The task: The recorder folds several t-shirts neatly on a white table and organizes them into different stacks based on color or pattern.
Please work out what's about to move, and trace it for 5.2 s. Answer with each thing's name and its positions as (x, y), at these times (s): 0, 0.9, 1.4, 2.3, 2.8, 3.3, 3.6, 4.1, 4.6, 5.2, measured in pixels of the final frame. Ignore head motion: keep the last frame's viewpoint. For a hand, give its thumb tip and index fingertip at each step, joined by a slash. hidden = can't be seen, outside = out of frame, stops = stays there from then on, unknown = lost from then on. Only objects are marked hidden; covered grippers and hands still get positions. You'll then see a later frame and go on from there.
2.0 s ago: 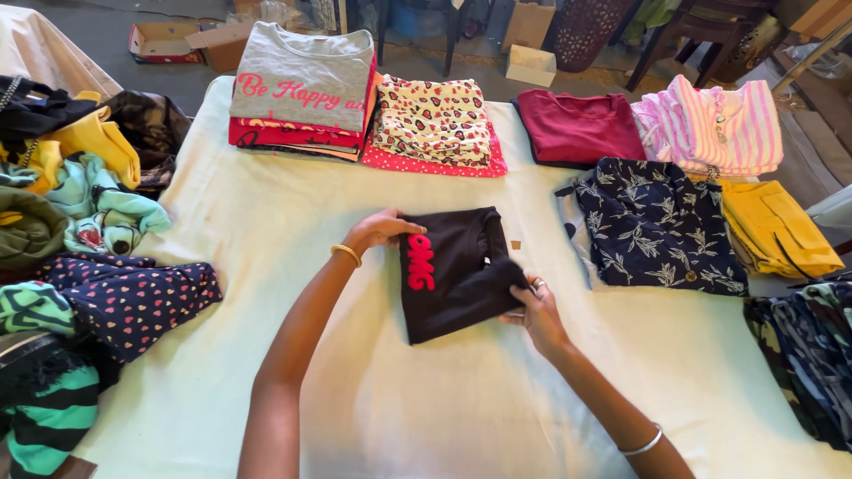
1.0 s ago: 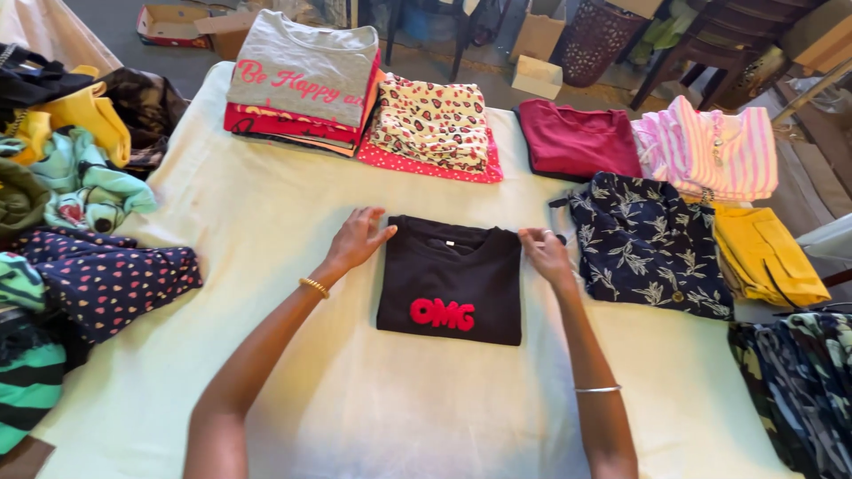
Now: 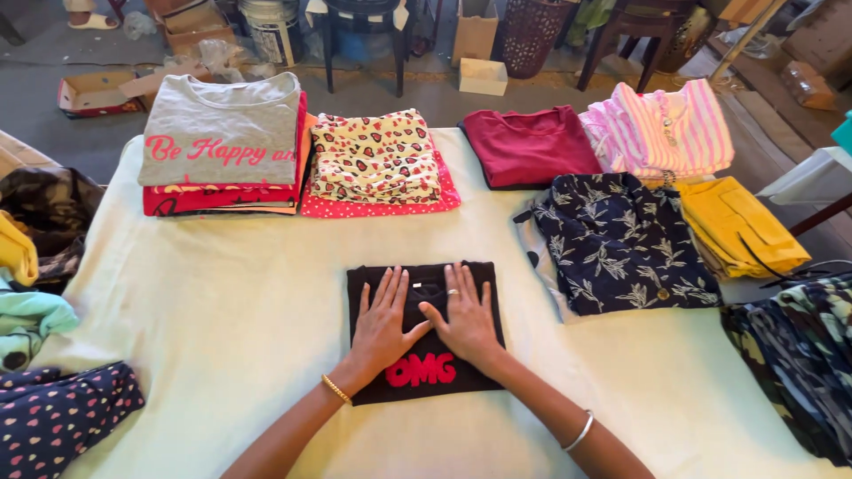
black OMG t-shirt: (423, 331) (450, 357) (473, 370) (450, 347) (472, 357) (390, 398) (256, 272) (248, 126) (206, 144) (206, 144)
left hand: (426, 326)/(404, 275) (404, 295)/(361, 247) (399, 291)/(374, 265) (373, 339)/(360, 325) (421, 341)/(397, 306) (347, 357)/(354, 348) (240, 260)/(235, 222) (216, 155)/(210, 153) (216, 219)/(192, 201) (213, 295)/(201, 293)
right hand: (423, 306)/(453, 266) (438, 314)/(469, 270) (446, 322)/(480, 277) (475, 334)/(501, 321) (499, 332)/(517, 307) (491, 341)/(497, 344) (386, 231)/(382, 220) (318, 147)/(324, 157) (336, 206)/(350, 170) (384, 322)/(381, 291)

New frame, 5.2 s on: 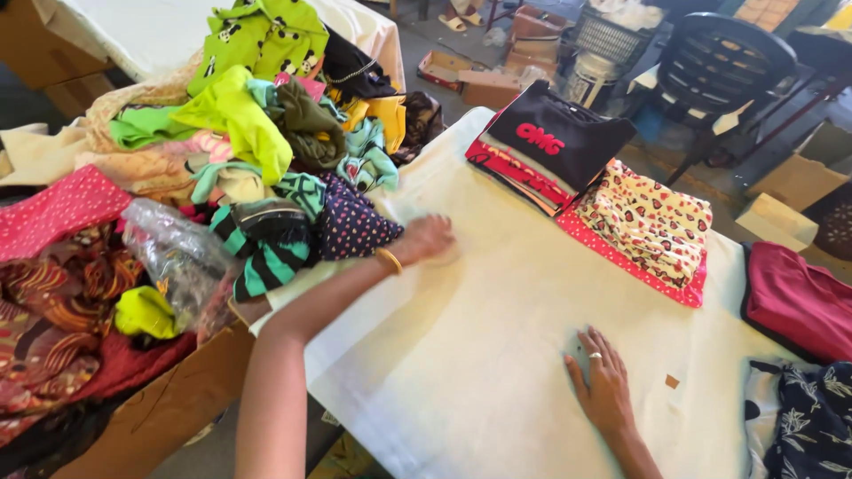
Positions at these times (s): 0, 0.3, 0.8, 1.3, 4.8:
neon green long-sleeved shirt: (242, 122) (242, 122) (193, 102) (810, 294) outside
left hand: (449, 236)/(442, 229) (350, 161)/(346, 153) (242, 47)/(237, 48) (701, 236)/(706, 236) (850, 133)/outside
right hand: (569, 359)/(584, 334) (572, 361)/(587, 336) (562, 368)/(579, 344) (741, 361)/(793, 344) outside

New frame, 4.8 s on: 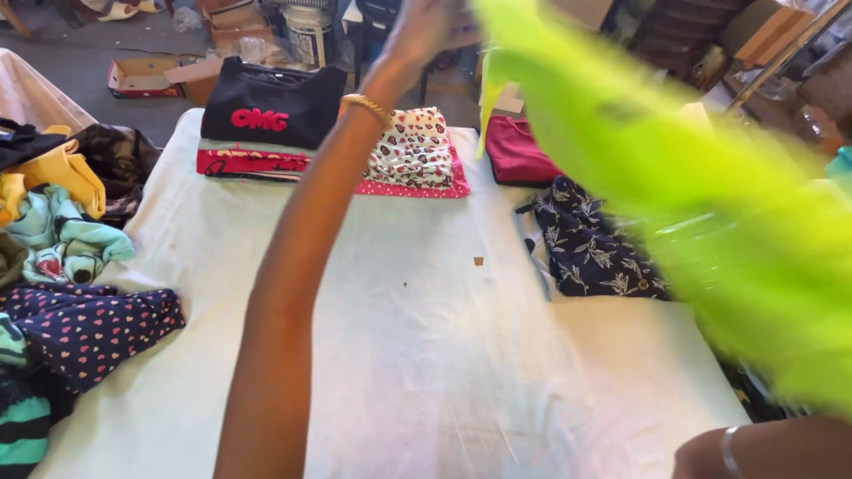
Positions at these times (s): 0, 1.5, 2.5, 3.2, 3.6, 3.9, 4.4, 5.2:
neon green long-sleeved shirt: (692, 206) (434, 292) (444, 296) (440, 271) (442, 274) (434, 270) (434, 264) (424, 268)
left hand: outside (293, 441)/(320, 406) (302, 413)/(335, 397) (320, 305)/(319, 281) (318, 306)/(315, 283) (311, 301)/(308, 283) (321, 318)/(317, 302) (312, 326)/(316, 309)
right hand: (754, 374)/(731, 344) (510, 362)/(538, 338) (612, 380)/(598, 360) (449, 471)/(428, 405) (462, 423)/(450, 398) (510, 276)/(503, 253) (557, 275)/(552, 265) (515, 280)/(531, 282)

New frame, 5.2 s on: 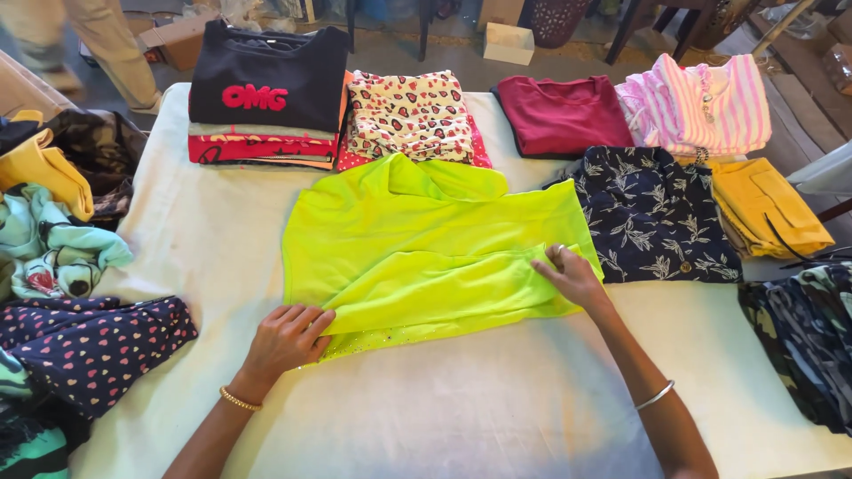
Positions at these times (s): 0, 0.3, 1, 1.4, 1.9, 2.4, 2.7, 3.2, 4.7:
neon green long-sleeved shirt: (437, 259) (438, 259) (434, 260) (443, 262) (439, 258) (422, 257) (436, 251) (439, 255) (448, 282)
left hand: (324, 331)/(327, 314) (325, 337)/(330, 326) (392, 304)/(397, 288) (435, 316)/(425, 273) (433, 316)/(420, 268) (378, 217)/(375, 212) (374, 214)/(371, 204) (359, 207)/(389, 179) (290, 402)/(286, 374)
right hand: (533, 263)/(551, 265) (553, 268)/(564, 260) (477, 284)/(479, 259) (483, 310)/(501, 262) (544, 286)/(568, 250) (496, 171)/(509, 172) (470, 158)/(485, 151) (407, 211)/(401, 191) (593, 237)/(591, 232)

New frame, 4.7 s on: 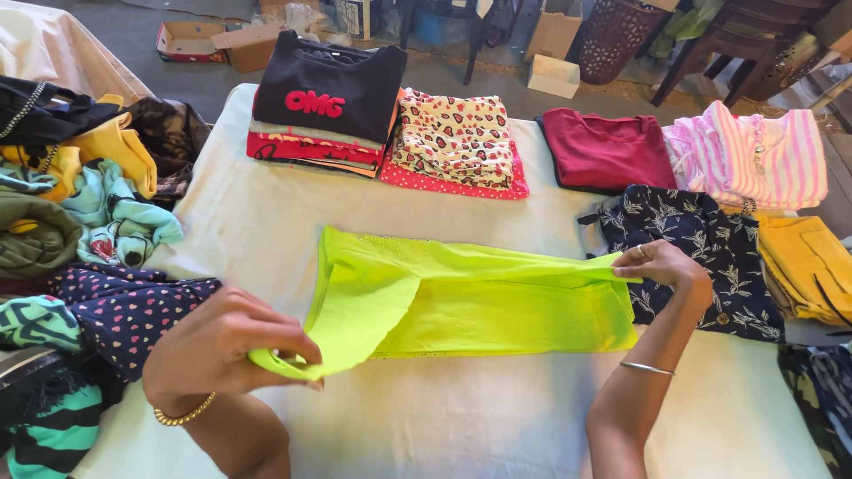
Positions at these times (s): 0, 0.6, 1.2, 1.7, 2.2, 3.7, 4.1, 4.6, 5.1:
neon green long-sleeved shirt: (469, 298) (458, 307) (462, 303) (473, 300) (470, 302) (450, 301) stops
left hand: (312, 390)/(311, 363) (374, 372)/(366, 329) (380, 244)/(396, 230) (365, 280)/(368, 254) (345, 262)/(344, 249) (405, 328)/(398, 321) (394, 287)/(379, 251) (393, 291)/(348, 230) (404, 321)/(401, 266)
right hand: (616, 274)/(614, 269) (505, 319)/(518, 219) (481, 218)/(483, 206) (552, 245)/(551, 250) (552, 283)/(566, 278) (545, 273)/(560, 271) (474, 267)/(481, 245) (527, 256)/(554, 230) (589, 264)/(619, 249)

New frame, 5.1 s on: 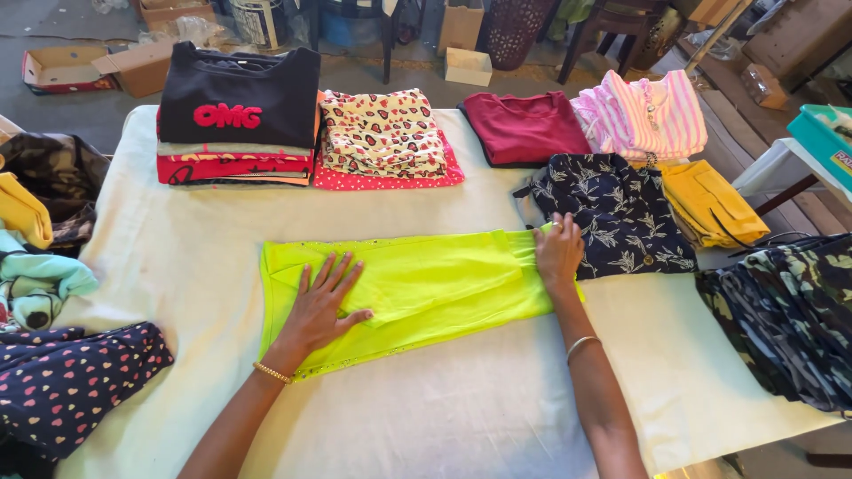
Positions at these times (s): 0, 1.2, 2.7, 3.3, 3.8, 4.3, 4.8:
neon green long-sleeved shirt: (415, 293) (393, 295) (381, 300) stops
left hand: (372, 316)/(359, 262) (368, 308)/(357, 263) (450, 260)/(425, 254) (447, 222)/(436, 223) (422, 261)/(403, 240) (462, 272)/(451, 234) (485, 312)/(442, 253)
right hand: (534, 231)/(557, 212) (481, 235)/(487, 218) (492, 314)/(486, 297) (487, 283)/(488, 270) (469, 272)/(469, 246) (451, 297)/(445, 260) (445, 257)/(459, 228)

